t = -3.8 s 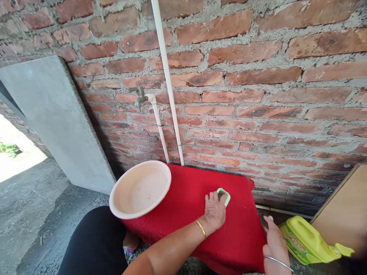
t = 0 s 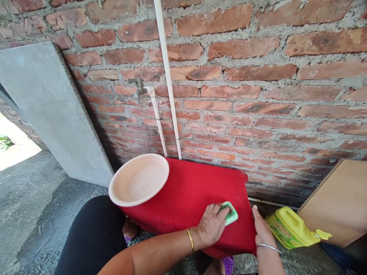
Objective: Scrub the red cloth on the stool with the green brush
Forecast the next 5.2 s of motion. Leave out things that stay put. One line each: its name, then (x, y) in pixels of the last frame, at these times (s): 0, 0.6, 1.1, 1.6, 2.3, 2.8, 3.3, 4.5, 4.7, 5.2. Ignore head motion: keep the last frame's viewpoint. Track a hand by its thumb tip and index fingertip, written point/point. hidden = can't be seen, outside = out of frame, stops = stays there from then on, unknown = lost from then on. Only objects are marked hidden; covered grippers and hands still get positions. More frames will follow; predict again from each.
green scrub brush: (228, 214) (202, 192) (218, 211) (194, 184) (199, 180) (193, 166) (235, 190) (183, 183) (205, 196) (185, 195)
left hand: (225, 222)/(230, 210) (205, 204)/(209, 195) (213, 216)/(217, 203) (192, 191)/(194, 181) (197, 185)/(199, 175) (194, 170)/(193, 163) (234, 197)/(238, 189) (182, 189)/(184, 181) (204, 206)/(206, 195) (181, 202)/(186, 194)

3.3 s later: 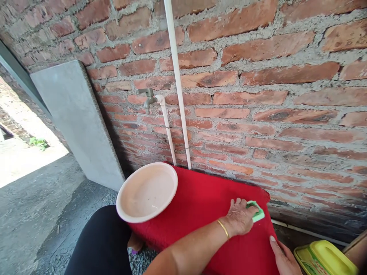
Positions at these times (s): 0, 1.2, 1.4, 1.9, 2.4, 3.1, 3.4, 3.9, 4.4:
green scrub brush: (254, 212) (192, 197) (218, 216) (194, 213) (219, 249) (210, 241) (186, 210) (242, 217) outside
left hand: (253, 221)/(258, 211) (191, 205)/(193, 195) (216, 229)/(219, 215) (189, 221)/(195, 211) (214, 267)/(222, 250) (205, 254)/(211, 236) (184, 217)/(188, 207) (243, 230)/(243, 214) outside

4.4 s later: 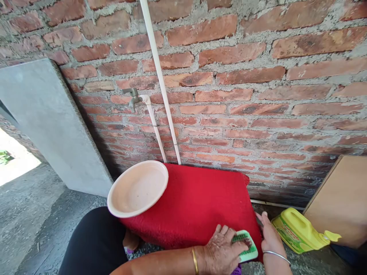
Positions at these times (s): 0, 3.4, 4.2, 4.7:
green scrub brush: (243, 247) (205, 191) (194, 194) (188, 201)
left hand: (242, 262)/(248, 246) (204, 198)/(205, 189) (191, 202)/(194, 194) (174, 203)/(180, 192)
right hand: (264, 208)/(254, 211) (257, 208)/(253, 210) (257, 209)/(255, 207) (236, 200)/(243, 198)

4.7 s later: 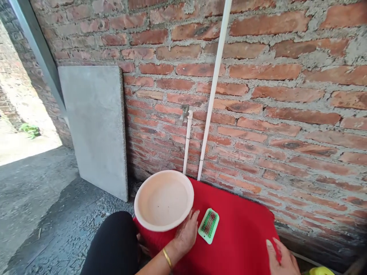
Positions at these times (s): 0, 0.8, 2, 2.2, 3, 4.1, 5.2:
green scrub brush: (209, 225) (198, 218) (246, 245) (246, 247) (265, 265) (258, 274) (289, 257)
left hand: (194, 224)/(199, 212) (185, 227)/(193, 217) (183, 230)/(192, 225) (184, 231)/(192, 227) (185, 230)/(192, 229) (185, 230)/(192, 231) (186, 230)/(192, 228)
right hand: (268, 240)/(271, 238) (202, 233)/(200, 212) (248, 254)/(249, 239) (247, 253)/(247, 239) (262, 270)/(268, 258) outside/(260, 266) (286, 255)/(295, 252)

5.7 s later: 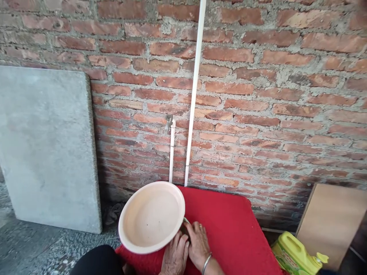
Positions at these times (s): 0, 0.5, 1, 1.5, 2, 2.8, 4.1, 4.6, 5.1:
green scrub brush: (185, 227) (265, 230) (187, 223) (253, 219) (197, 209) (187, 206) (237, 198) (190, 211) hidden
right hand: (190, 236)/(186, 221) (262, 228)/(266, 225) (190, 228)/(188, 216) (248, 217)/(254, 213) (199, 214)/(198, 205) (187, 211)/(186, 202) (236, 198)/(240, 194) (192, 214)/(191, 204) unknown

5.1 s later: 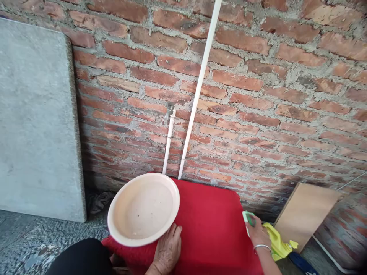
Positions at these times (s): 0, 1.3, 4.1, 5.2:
green scrub brush: hidden (207, 229) hidden (223, 223)
left hand: (174, 235)/(181, 230) (173, 225)/(174, 213) (185, 257)/(192, 254) (173, 218)/(173, 205)

